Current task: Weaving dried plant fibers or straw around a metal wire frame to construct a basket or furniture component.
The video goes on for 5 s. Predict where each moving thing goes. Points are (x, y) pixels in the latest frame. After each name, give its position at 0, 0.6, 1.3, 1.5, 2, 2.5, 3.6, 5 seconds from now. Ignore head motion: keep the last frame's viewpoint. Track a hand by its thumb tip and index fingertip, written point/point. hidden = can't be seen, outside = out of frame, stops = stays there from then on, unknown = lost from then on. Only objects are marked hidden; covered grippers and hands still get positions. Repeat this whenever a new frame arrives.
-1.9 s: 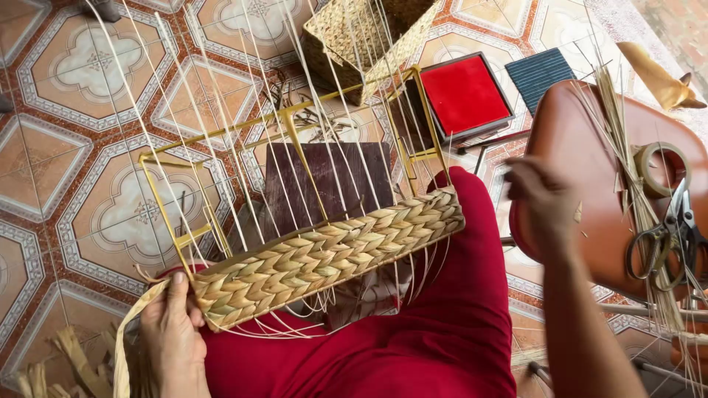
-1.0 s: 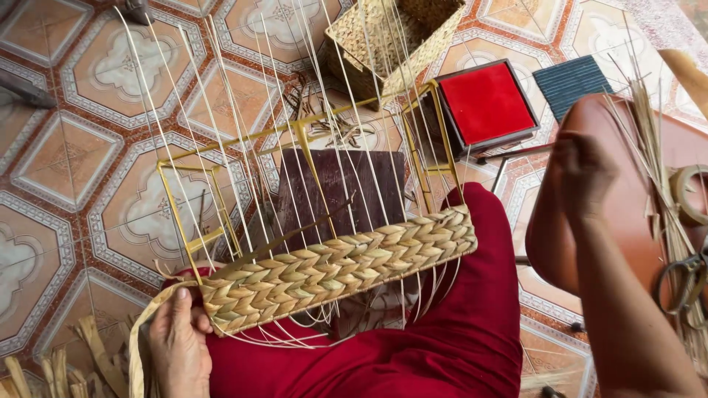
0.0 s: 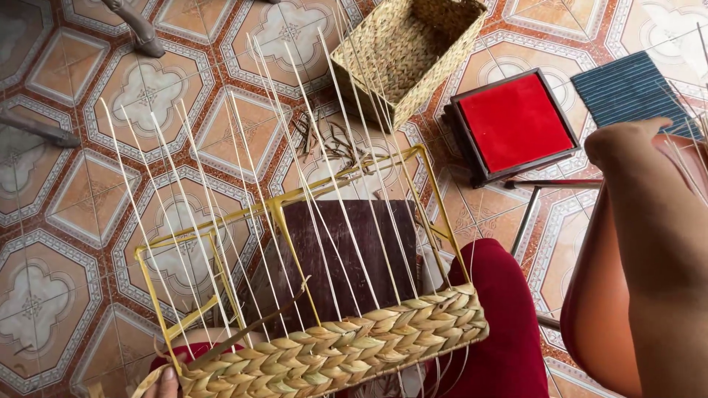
yellow wire basket frame with partly woven side: (313, 287) (315, 270) (308, 340) (309, 357) (301, 374) (296, 372) (275, 351) (311, 308)
thin white cord strip: (680, 149) (606, 99) outside outside outside outside outside outside
left hand: (166, 365)/(172, 356) (177, 380)/(178, 363) outside/(199, 393) outside outside outside outside outside/(159, 395)
right hand: (608, 161)/(614, 156) (619, 52)/(615, 41) (380, 330)/(372, 327) (328, 397)/(316, 397) outside outside (174, 395)/outside (171, 358)/(185, 353)

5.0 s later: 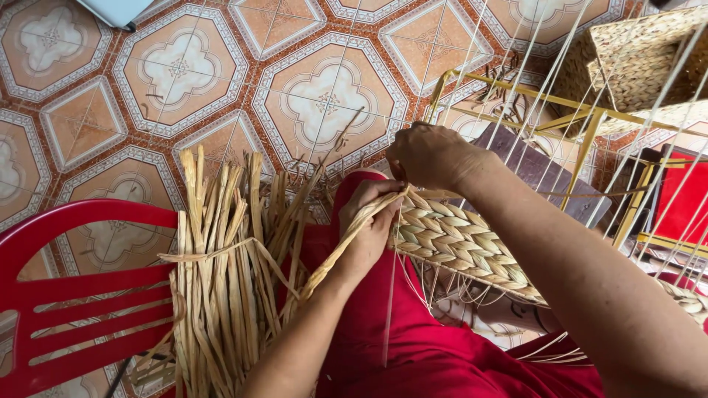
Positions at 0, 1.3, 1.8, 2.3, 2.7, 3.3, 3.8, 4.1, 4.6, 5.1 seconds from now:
yellow wire basket frame with partly woven side: (559, 205) (569, 213) stops
thin white cord strip: (394, 254) (407, 255) (402, 256) (403, 262) (411, 239) (403, 188) (406, 191) (370, 235) stops
left hand: (399, 194)/(398, 184) (410, 179)/(420, 181) (426, 192)/(431, 186) (438, 192)/(440, 189) (418, 184)/(418, 179) (392, 201)/(388, 198) (439, 182)/(437, 177) (440, 205)/(448, 196) (442, 192)/(441, 184) (445, 175)/(447, 179)
right hand: (400, 167)/(403, 173) (437, 186)/(431, 187) (481, 191)/(512, 131) (497, 201)/(497, 185) (443, 199)/(468, 207) (452, 200)/(467, 199) (540, 267)/(541, 216) (525, 200)/(511, 183) (461, 211)/(449, 196) (514, 237)/(514, 227)

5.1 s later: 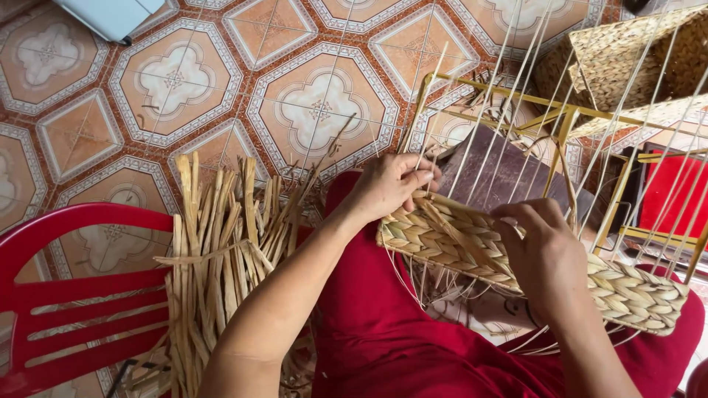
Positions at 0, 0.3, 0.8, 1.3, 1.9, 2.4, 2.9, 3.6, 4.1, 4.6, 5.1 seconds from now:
long dried water hyacinth strand: hidden hidden (220, 261) (263, 210) (545, 138) (531, 212) (578, 261) (570, 254) (586, 158) (509, 273) (520, 304)
left hand: (429, 174)/(432, 179) (366, 172)/(368, 156) (235, 220)/(222, 219) (288, 167)/(278, 118) (288, 233)/(291, 211) (433, 196)/(431, 179) (424, 207)/(420, 199) (434, 189)/(437, 181) (442, 198)/(440, 194) (447, 197)/(445, 198) (459, 195)/(453, 202)
right hand: (496, 232)/(497, 223) (499, 290)/(505, 273) (557, 312)/(552, 285) (451, 246)/(447, 209) (518, 193)/(500, 194) (506, 213)/(506, 199) (454, 201)/(455, 186) (488, 267)/(478, 240) (493, 215)/(485, 208) (525, 196)/(506, 196) (510, 244)/(518, 237)

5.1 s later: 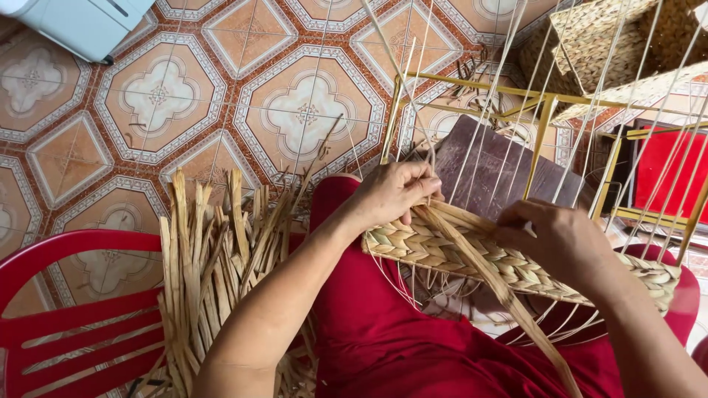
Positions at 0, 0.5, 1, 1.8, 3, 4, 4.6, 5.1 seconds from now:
long dried water hyacinth strand: (507, 293) (499, 236) (575, 144) (551, 240) (599, 278) (534, 277) (601, 225) (590, 134)
left hand: (438, 187)/(434, 194) (433, 178)/(430, 168) (437, 199)/(435, 196) (449, 206)/(461, 193) (456, 204)/(453, 194) (463, 185)/(467, 192) (473, 216)/(482, 206) (465, 198)/(469, 197)
right hand: (494, 233)/(502, 225) (486, 246)/(477, 237) (471, 203)/(461, 208) (523, 228)/(527, 215) (483, 196)/(482, 179) (507, 230)/(509, 226) (550, 219)/(531, 213) (501, 186)/(509, 167)

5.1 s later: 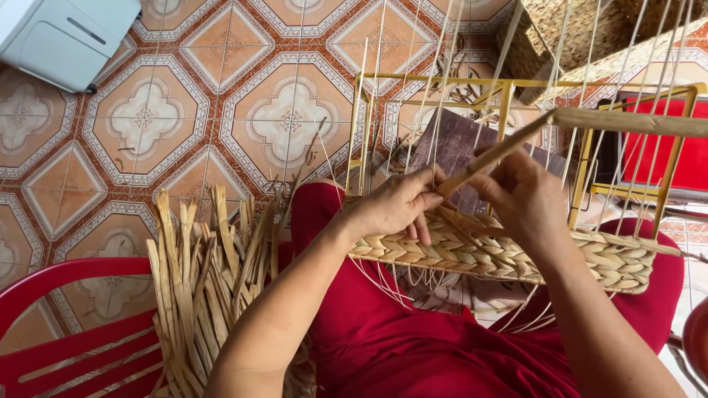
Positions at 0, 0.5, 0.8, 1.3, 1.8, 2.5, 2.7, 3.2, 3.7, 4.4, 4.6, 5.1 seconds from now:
long dried water hyacinth strand: (553, 117) (544, 104) (583, 213) (597, 245) (593, 244) (538, 260) (521, 264) (553, 271) (535, 247) (513, 95) (505, 95) (493, 103)
left hand: (440, 194)/(444, 193) (435, 193)/(441, 190) (444, 202)/(448, 202) (443, 181)/(445, 180) (458, 194)/(463, 193) (451, 197)/(461, 188) (466, 204)/(463, 205) (464, 191)/(468, 197) (469, 202)/(473, 158) (481, 205)/(473, 204) (471, 191)/(463, 193) (474, 204)/(478, 201)
right hand: (475, 178)/(481, 158) (502, 165)/(495, 173) (511, 191)/(495, 181) (517, 216)/(527, 204) (490, 224)/(497, 212) (514, 166)/(507, 172) (537, 190)/(523, 198) (497, 235)/(512, 221) (524, 256)/(527, 244) (487, 184)/(476, 174) (524, 170)/(511, 156) (525, 160)/(509, 162)

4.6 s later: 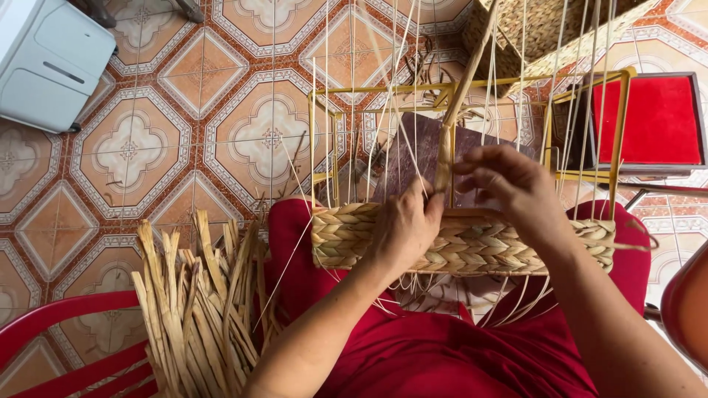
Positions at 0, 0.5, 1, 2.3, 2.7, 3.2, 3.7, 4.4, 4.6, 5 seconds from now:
yellow wire basket frame with partly woven side: (462, 182) (467, 179) (450, 185) (464, 203) (459, 203) (457, 206) (460, 205) (457, 199) stops
thin white cord strip: (301, 238) (301, 238) (301, 238) (315, 286) (307, 250) stops
long dried water hyacinth strand: (459, 99) (450, 108) (554, 223) (594, 274) (598, 264) (566, 313) (498, 281) (509, 284) stops
left hand: (438, 195)/(432, 197) (444, 206)/(449, 203) (398, 188)/(402, 179) (316, 201)/(297, 186) (451, 256)/(470, 229) (458, 223)/(457, 214) (460, 214)/(458, 215) (462, 206)/(461, 210) (484, 225)/(476, 217) (458, 207)/(456, 207)
right hand: (482, 171)/(470, 159) (486, 160)/(473, 162) (545, 224)/(552, 214) (589, 311)/(586, 307) (505, 285)/(510, 273) (501, 240)/(491, 216) (501, 232)/(486, 235) (550, 256)/(542, 244) (554, 251)/(547, 236) (571, 257)/(562, 241)

